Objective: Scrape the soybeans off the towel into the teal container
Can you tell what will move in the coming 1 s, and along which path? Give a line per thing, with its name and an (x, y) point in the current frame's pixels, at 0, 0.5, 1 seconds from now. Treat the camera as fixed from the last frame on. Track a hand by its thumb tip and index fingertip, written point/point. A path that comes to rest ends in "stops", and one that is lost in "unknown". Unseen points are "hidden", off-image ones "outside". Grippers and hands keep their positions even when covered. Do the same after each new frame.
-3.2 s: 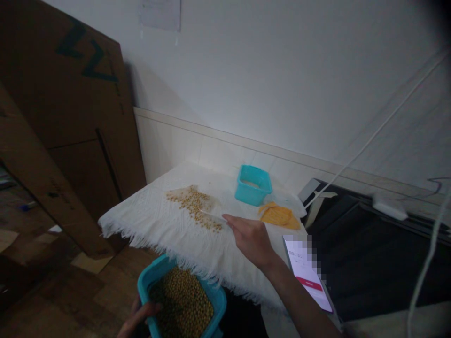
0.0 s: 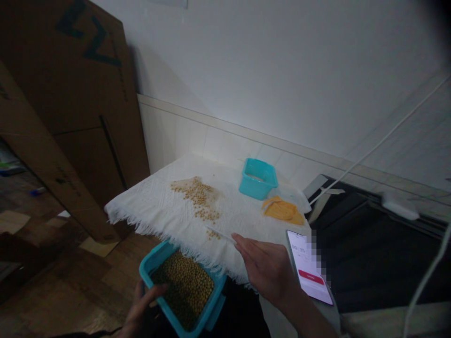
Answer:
clear plastic scraper: (221, 234) (218, 236) (213, 240)
small bunch of soybeans: (214, 235) (211, 240) (206, 245)
right hand: (246, 246)/(229, 238) (245, 250)/(228, 242) (240, 258)/(224, 249)

